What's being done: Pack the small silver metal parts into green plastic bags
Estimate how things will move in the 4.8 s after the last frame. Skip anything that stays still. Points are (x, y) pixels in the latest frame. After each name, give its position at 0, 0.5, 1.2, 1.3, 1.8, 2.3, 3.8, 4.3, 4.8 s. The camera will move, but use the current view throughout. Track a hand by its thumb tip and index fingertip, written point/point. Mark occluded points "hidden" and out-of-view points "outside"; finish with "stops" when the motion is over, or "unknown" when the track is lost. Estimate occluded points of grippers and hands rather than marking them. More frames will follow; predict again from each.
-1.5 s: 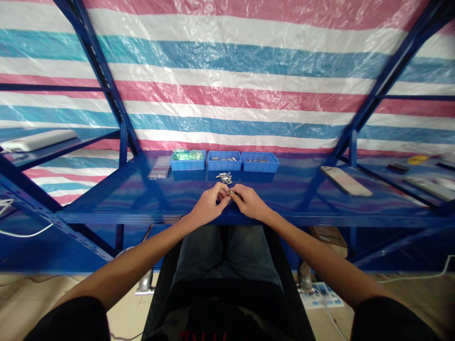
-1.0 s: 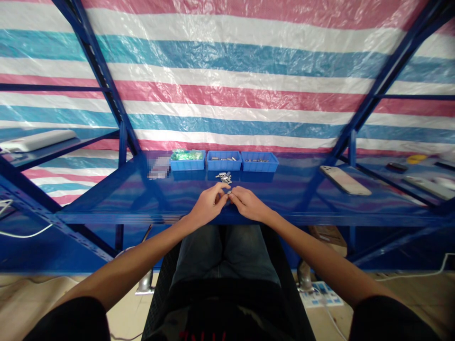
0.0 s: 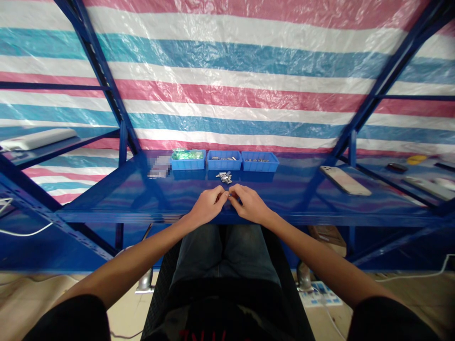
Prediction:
small silver metal part: hidden hidden hidden hidden hidden (232, 179) (229, 192) stops
left hand: (228, 193)/(225, 201) (229, 199)/(229, 197) (227, 197)/(230, 198) (227, 197)/(229, 198) (229, 201)/(229, 201) (230, 202)/(229, 202) (229, 197)/(230, 194) stops
right hand: (231, 198)/(230, 198) (232, 193)/(233, 200) (230, 197)/(230, 196) (231, 197)/(229, 196) (242, 164)/(242, 161) (235, 181)/(231, 180) (232, 191)/(232, 197) (232, 196)/(230, 194) (232, 193)/(232, 198)

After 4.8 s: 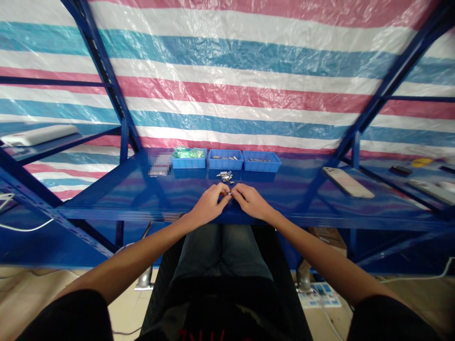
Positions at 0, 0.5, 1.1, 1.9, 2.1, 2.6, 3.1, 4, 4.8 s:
small silver metal part: (231, 193) (230, 193) (231, 192) (230, 192) (231, 192) (231, 192) (230, 192) (230, 192) (276, 134)
right hand: (233, 192)/(233, 198) (233, 193)/(234, 199) (234, 195)/(233, 197) (234, 193)/(232, 195) (233, 195)/(232, 194) (233, 194)/(232, 195) (233, 194)/(232, 196) (233, 194)/(231, 195) (273, 136)/(277, 132)

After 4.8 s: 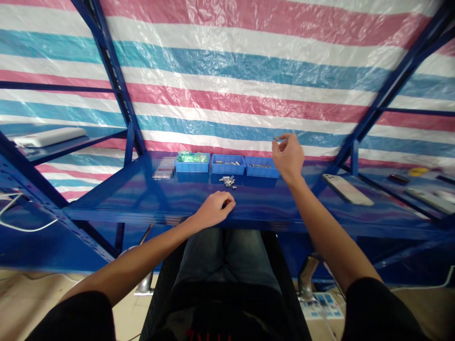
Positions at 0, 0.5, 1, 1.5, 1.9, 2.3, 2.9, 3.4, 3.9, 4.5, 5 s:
small silver metal part: (234, 188) (235, 188) (234, 197) (233, 200) (233, 200) (232, 200) (233, 200) stops
left hand: (234, 203)/(233, 207) (236, 211)/(236, 208) (230, 203)/(230, 197) stops
right hand: (275, 144)/(279, 140) (237, 190)/(236, 190) (237, 198)/(236, 199) (236, 200)/(236, 204) (236, 200)/(234, 202) (235, 202)/(234, 202) (235, 200)/(235, 203) (235, 199)/(235, 202) stops

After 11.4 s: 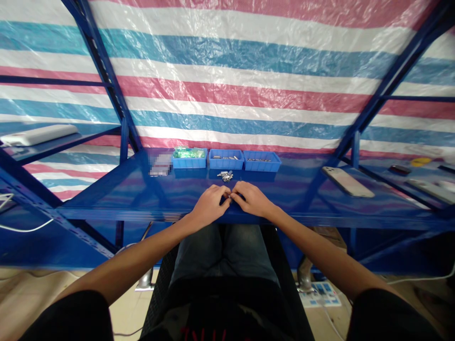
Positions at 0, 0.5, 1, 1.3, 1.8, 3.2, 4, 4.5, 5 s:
small silver metal part: (230, 195) (230, 195) (230, 196) (230, 196) (229, 196) (277, 131) hidden hidden hidden
long silver metal part: hidden hidden hidden hidden hidden hidden (234, 172) (228, 192) (230, 190)
left hand: (229, 199)/(231, 196) (227, 199)/(229, 198) (229, 198)/(229, 200) (229, 199)/(230, 200) (229, 199)/(228, 203) (230, 197)/(235, 200) (232, 203)/(234, 202) (227, 195)/(230, 191) (228, 189)/(227, 192)
right hand: (232, 195)/(234, 198) (234, 197)/(231, 196) (234, 196)/(232, 197) (233, 197)/(231, 197) (233, 197)/(231, 197) (275, 129)/(280, 127) (235, 172)/(230, 168) (231, 193)/(229, 191) (232, 193)/(229, 191)

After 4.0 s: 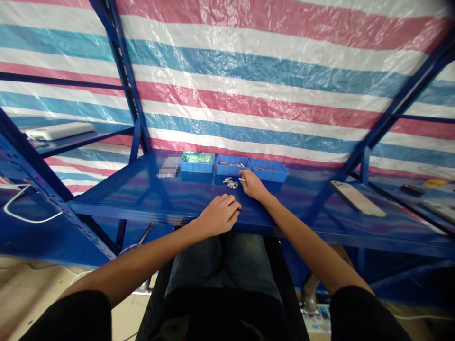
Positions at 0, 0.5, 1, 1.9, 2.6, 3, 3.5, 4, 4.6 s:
long silver metal part: (242, 180) (236, 201) (237, 198) (234, 202) (234, 206) (238, 198) (236, 202) (236, 201) (249, 161)
left hand: (239, 212)/(241, 211) (235, 203)/(237, 200) (236, 197)/(235, 200) (234, 196)/(231, 201) (235, 201)/(231, 206) (236, 201)/(234, 207) (235, 200)/(234, 205) (233, 199)/(230, 208) (229, 191)/(234, 201)
right hand: (242, 181)/(238, 176) (239, 201)/(237, 199) (239, 201)/(237, 199) (237, 204)/(237, 203) (236, 210)/(236, 202) (236, 204)/(240, 199) (238, 204)/(237, 202) (237, 205)/(236, 202) (250, 167)/(251, 162)

